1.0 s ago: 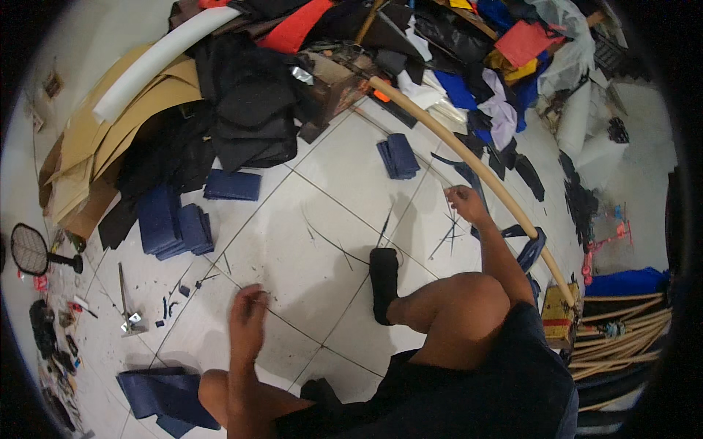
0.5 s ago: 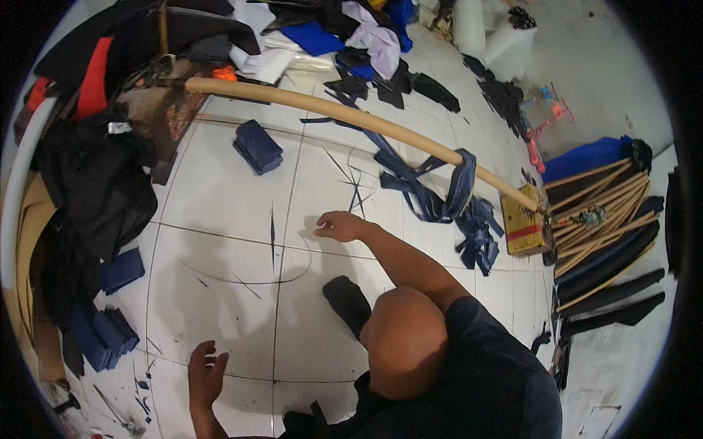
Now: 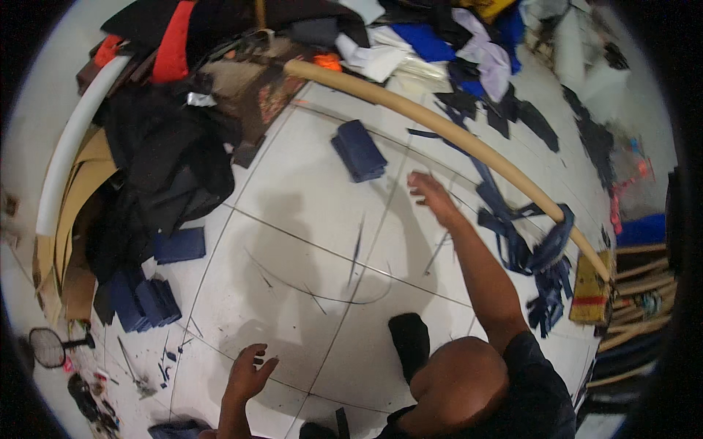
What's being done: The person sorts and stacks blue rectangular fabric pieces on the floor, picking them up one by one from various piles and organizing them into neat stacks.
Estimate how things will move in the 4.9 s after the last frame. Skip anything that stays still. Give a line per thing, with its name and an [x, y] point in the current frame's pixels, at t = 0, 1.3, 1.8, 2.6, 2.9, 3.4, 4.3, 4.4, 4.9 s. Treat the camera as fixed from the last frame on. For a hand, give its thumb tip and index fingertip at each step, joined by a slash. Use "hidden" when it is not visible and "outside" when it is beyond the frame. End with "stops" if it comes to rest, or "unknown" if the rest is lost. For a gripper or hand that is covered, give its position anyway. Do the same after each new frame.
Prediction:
small stack of narrow blue fabric pieces: [359, 151] [283, 261] [282, 283] [283, 291] [284, 290] [296, 288] [292, 257] [288, 263] [238, 286]
left hand: [276, 362]/[264, 349] [340, 422]/[322, 419] [307, 287]/[300, 297] [303, 300]/[315, 290] [288, 371]/[292, 367] outside [261, 435]/[249, 430] [253, 427]/[244, 423] [217, 416]/[224, 408]
right hand: [409, 179]/[409, 175] [284, 247]/[286, 247] [293, 263]/[302, 261] [291, 285]/[297, 278] [289, 282]/[293, 281] [291, 279]/[293, 277] [298, 239]/[301, 238] [293, 244]/[296, 241] [238, 268]/[246, 266]

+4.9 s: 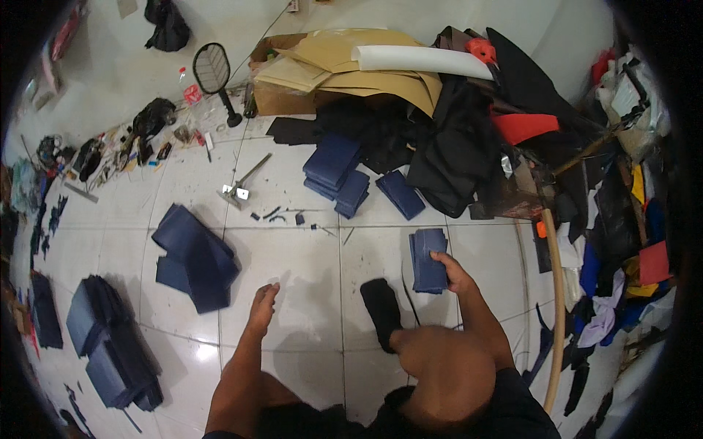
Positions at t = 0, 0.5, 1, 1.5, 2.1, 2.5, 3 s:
thick stack of wide blue fabric rectangles: [332, 164] [332, 164] [334, 162] [336, 165] [331, 171] [310, 188] [253, 325]
left hand: [274, 283]/[271, 284] [294, 165]/[285, 172] [312, 163]/[307, 174] [318, 166]/[314, 177] [316, 172]/[316, 180] [290, 192]/[293, 196] [240, 353]/[246, 338]
right hand: [433, 253]/[424, 255] [434, 258]/[433, 257] [479, 268]/[476, 270] [489, 272]/[481, 277] [497, 264]/[487, 267] [476, 250]/[463, 250] [343, 273]/[334, 264]

